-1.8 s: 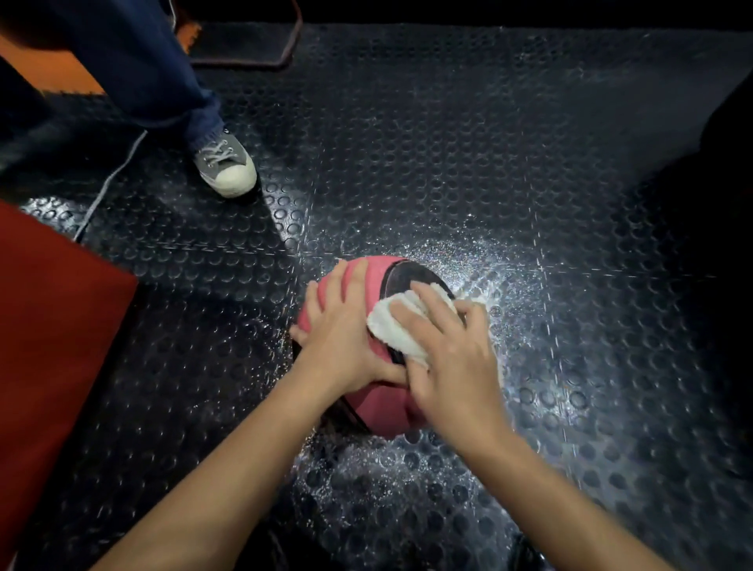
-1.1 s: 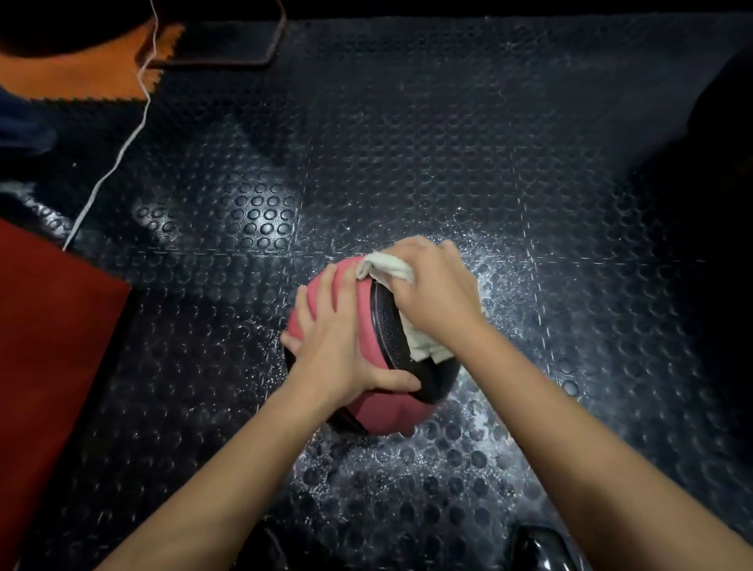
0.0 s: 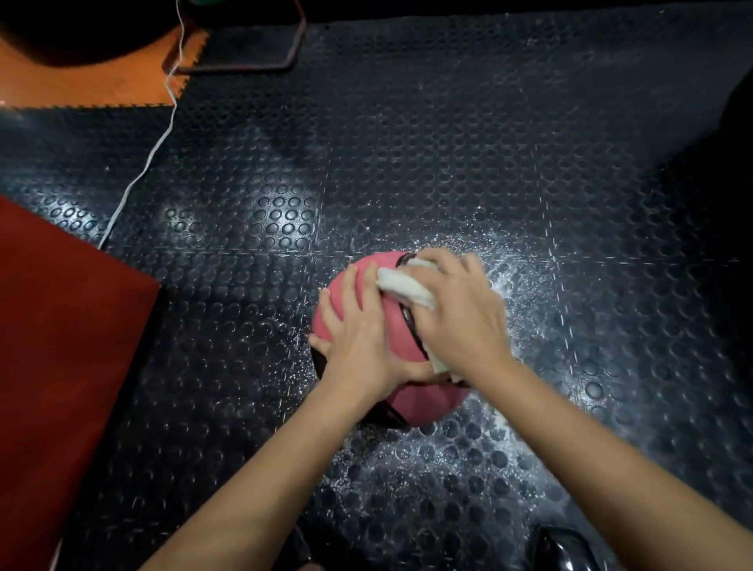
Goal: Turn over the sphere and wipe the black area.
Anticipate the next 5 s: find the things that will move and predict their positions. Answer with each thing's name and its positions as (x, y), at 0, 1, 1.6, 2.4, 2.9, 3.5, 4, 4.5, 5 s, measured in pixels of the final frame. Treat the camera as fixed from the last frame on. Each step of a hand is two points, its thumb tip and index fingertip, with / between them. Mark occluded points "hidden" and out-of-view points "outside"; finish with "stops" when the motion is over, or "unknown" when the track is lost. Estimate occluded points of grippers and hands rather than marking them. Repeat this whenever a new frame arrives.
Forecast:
pink and black medicine ball: (397, 338) (395, 339) (398, 331) (381, 327) (373, 327) (381, 326) stops
white folded cloth: (421, 300) (421, 300) (460, 281) (412, 324) (435, 316) (442, 313) (456, 341) (437, 334) (451, 327)
left hand: (448, 373)/(369, 259) (447, 372)/(362, 264) (430, 404)/(415, 260) (418, 374)/(361, 248) (413, 374)/(352, 249) (430, 374)/(360, 253) (422, 378)/(352, 255) (426, 372)/(352, 254) (427, 372)/(357, 254)
right hand: (404, 283)/(390, 266) (394, 273)/(387, 265) (425, 236)/(435, 247) (432, 339)/(401, 305) (452, 324)/(426, 284) (450, 309)/(440, 263) (457, 294)/(456, 279) (431, 311)/(432, 284) (452, 272)/(449, 260)

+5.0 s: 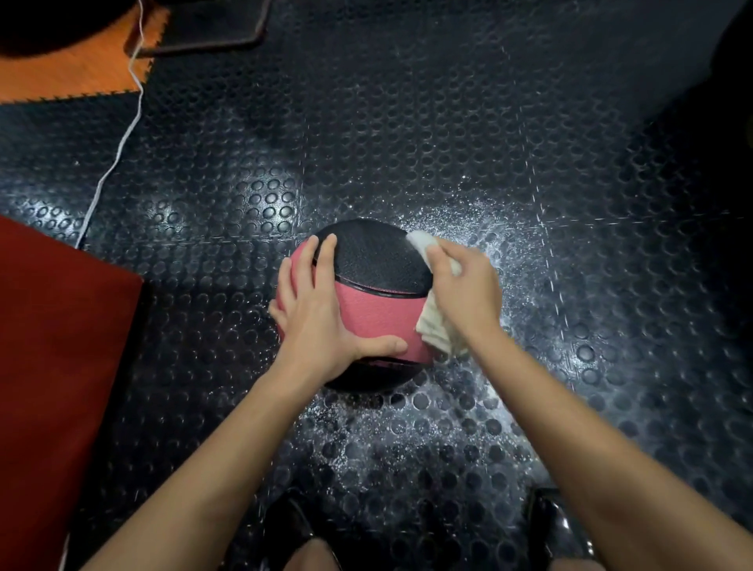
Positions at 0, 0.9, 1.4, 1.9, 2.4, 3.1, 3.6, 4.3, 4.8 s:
pink and black medicine ball: (362, 306) (364, 304) (364, 308) (366, 316) (364, 319) (367, 318) (373, 322) (358, 322) (359, 322)
white folded cloth: (437, 300) (412, 283) (433, 297) (429, 301) (410, 294) (401, 290) (451, 300) (407, 295) (438, 283)
left hand: (412, 346)/(333, 232) (423, 350)/(349, 230) (357, 236)/(339, 214) (343, 255)/(340, 229) (340, 262)/(335, 232) (346, 262)/(341, 232) (378, 271)/(382, 245) (345, 276)/(346, 247) (354, 277)/(354, 249)
right hand: (433, 243)/(431, 232) (393, 244)/(390, 233) (429, 241)/(416, 247) (423, 243)/(418, 241) (379, 257)/(372, 248) (374, 269)/(367, 255) (436, 245)/(422, 251) (388, 247)/(382, 238) (406, 226)/(397, 233)

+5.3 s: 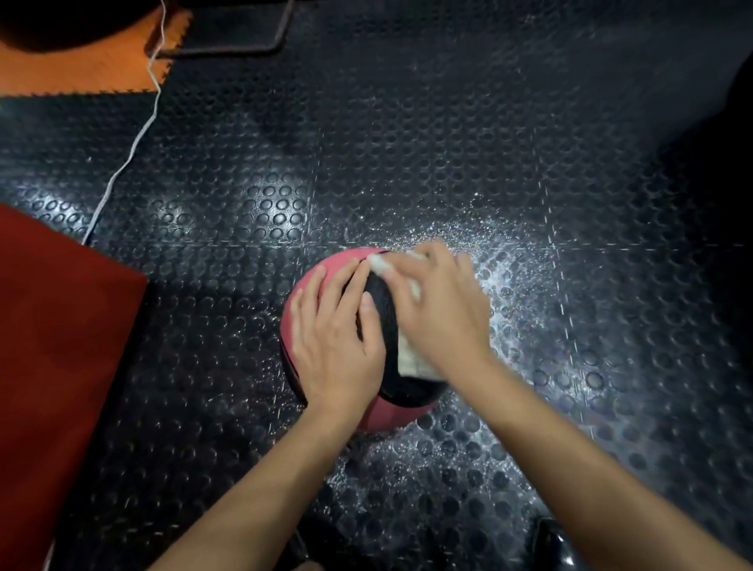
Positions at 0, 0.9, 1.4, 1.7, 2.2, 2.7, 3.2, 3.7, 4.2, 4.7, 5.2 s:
pink and black medicine ball: (371, 339) (365, 339) (365, 332) (368, 332) (362, 324) (358, 320) (365, 317) (363, 314) stops
white folded cloth: (408, 316) (453, 337) (429, 331) (452, 333) (441, 325) (404, 329) (428, 318) (432, 309) (419, 312) (429, 330) (417, 318)
left hand: (360, 294)/(360, 261) (359, 294)/(344, 264) (364, 280)/(346, 252) (390, 298)/(379, 254) (360, 282)/(358, 247) (354, 273)/(344, 241) (366, 275)/(357, 239) (361, 263)/(350, 231) (365, 254)/(352, 226) (359, 257)/(346, 227) (354, 250)/(343, 224)
right hand: (386, 261)/(383, 256) (450, 280)/(440, 277) (427, 276)/(422, 262) (446, 271)/(431, 277) (441, 263)/(428, 257) (392, 300)/(386, 270) (428, 264)/(421, 251) (432, 255)/(428, 245) (418, 269)/(416, 248) (439, 278)/(438, 261) (413, 285)/(412, 260)

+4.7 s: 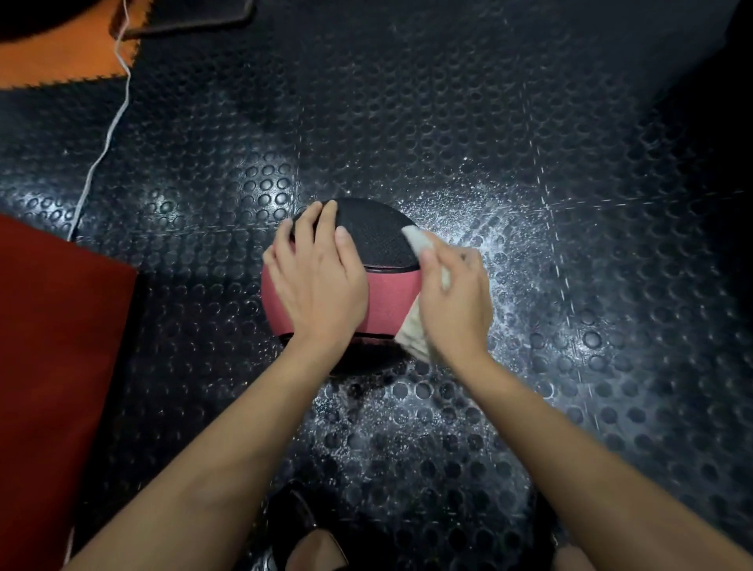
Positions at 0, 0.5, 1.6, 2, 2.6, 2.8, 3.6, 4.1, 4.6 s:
pink and black medicine ball: (348, 286) (348, 282) (348, 291) (350, 289) (345, 296) (351, 299) (348, 308) (354, 302) (358, 301)
white folded cloth: (419, 300) (404, 287) (414, 294) (432, 299) (397, 290) (433, 304) (419, 295) (434, 291) (411, 264)
left hand: (339, 229)/(325, 199) (335, 222)/(323, 196) (335, 241)/(327, 210) (348, 231)/(329, 197) (345, 238)/(329, 210) (365, 248)/(350, 218) (351, 273)/(348, 236) (335, 250)/(328, 216) (342, 249)/(338, 217)
right hand: (425, 245)/(425, 229) (398, 253)/(396, 228) (410, 252)/(406, 236) (437, 238)/(428, 235) (390, 253)/(386, 228) (437, 237)/(422, 241) (410, 232)/(401, 235) (424, 227)/(414, 235) (387, 203)/(380, 205)

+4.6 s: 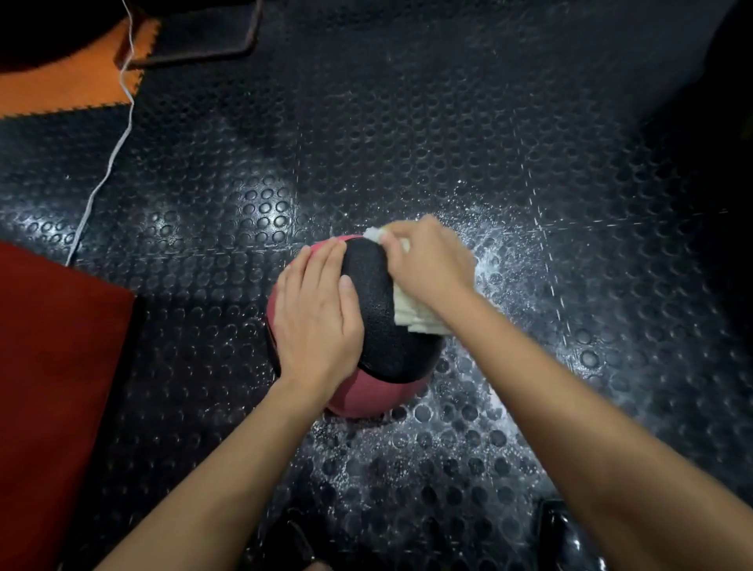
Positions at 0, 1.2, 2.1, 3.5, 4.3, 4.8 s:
pink and black medicine ball: (356, 325) (354, 325) (360, 321) (356, 319) (339, 322) (329, 334)
white folded cloth: (408, 287) (388, 285) (387, 284) (442, 325) (379, 312) (379, 328)
left hand: (341, 274)/(337, 242) (311, 276)/(323, 244) (320, 269)/(324, 237) (302, 275)/(308, 243) (296, 250)/(288, 236) (294, 271)/(296, 245)
right hand: (384, 228)/(377, 230) (348, 226)/(346, 221) (341, 233)/(337, 225) (442, 264)/(424, 273) (366, 308)/(359, 275) (371, 294)/(364, 270)

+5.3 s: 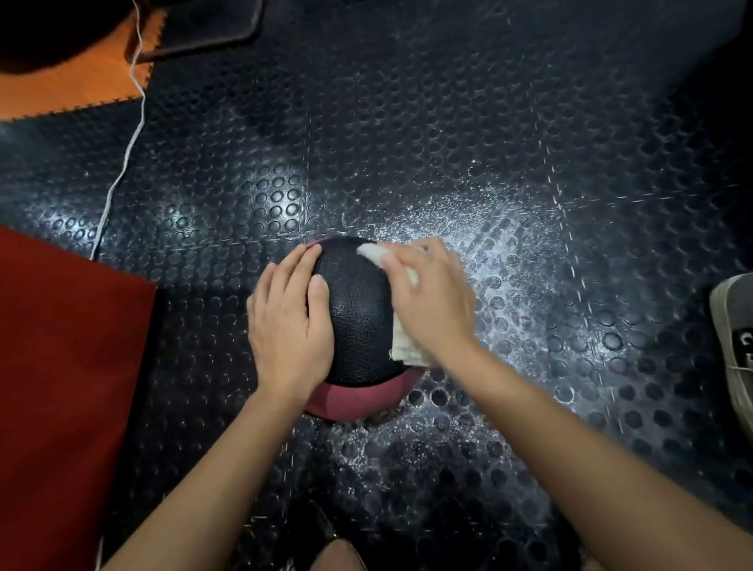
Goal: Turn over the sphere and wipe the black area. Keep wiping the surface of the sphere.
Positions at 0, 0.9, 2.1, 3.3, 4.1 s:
pink and black medicine ball: (346, 328) (350, 327) (367, 306) (365, 309) (381, 312)
white folded cloth: (402, 306) (393, 281) (455, 357) (394, 251) (403, 272)
left hand: (314, 274)/(315, 243) (328, 268)/(321, 237) (291, 262)/(310, 288) (307, 237)/(335, 220) (326, 247)/(347, 217)
right hand: (385, 252)/(379, 240) (356, 222)/(347, 230) (449, 294)/(429, 313) (380, 239)/(370, 222) (375, 228)/(364, 216)

